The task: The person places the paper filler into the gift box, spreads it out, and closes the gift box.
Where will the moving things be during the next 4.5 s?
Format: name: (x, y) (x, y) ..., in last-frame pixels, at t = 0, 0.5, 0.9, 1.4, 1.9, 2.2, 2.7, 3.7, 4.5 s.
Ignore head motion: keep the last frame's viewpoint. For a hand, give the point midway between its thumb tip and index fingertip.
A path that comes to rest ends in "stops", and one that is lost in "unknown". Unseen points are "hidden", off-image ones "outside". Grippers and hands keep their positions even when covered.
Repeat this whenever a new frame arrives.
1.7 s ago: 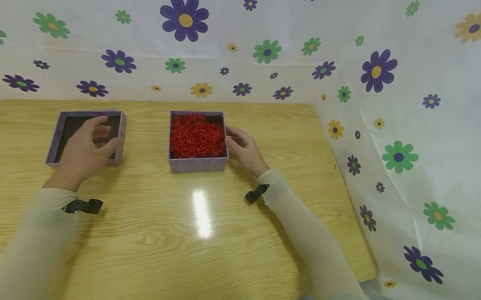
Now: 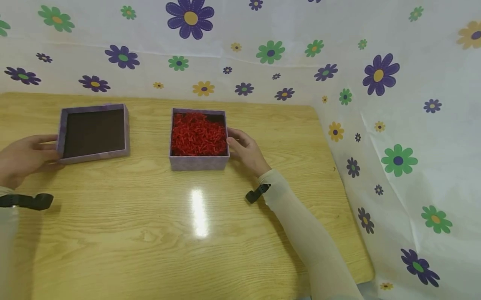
purple gift box lid with ribbon bow: (94, 133) (93, 133) (95, 129) (98, 132) (97, 121) (99, 114) (120, 102) (190, 104) (195, 97)
left hand: (66, 141) (64, 137) (68, 130) (70, 130) (70, 122) (70, 117) (88, 108) (161, 112) (168, 110)
right hand: (228, 134) (228, 134) (228, 134) (229, 135) (229, 135) (229, 134) (231, 127) (225, 120) (231, 112)

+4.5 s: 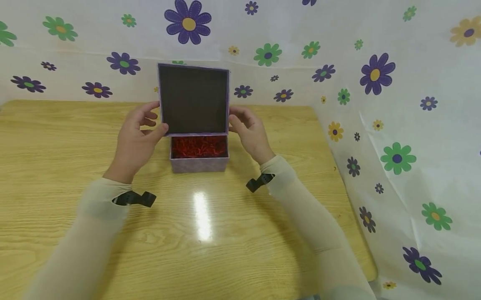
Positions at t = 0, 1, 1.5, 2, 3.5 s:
purple gift box lid with ribbon bow: (194, 100) (203, 103) (204, 113) (201, 124) hidden
left hand: (168, 113) (170, 113) (175, 114) (177, 130) unknown
right hand: (229, 114) (236, 112) (240, 118) (231, 130) unknown

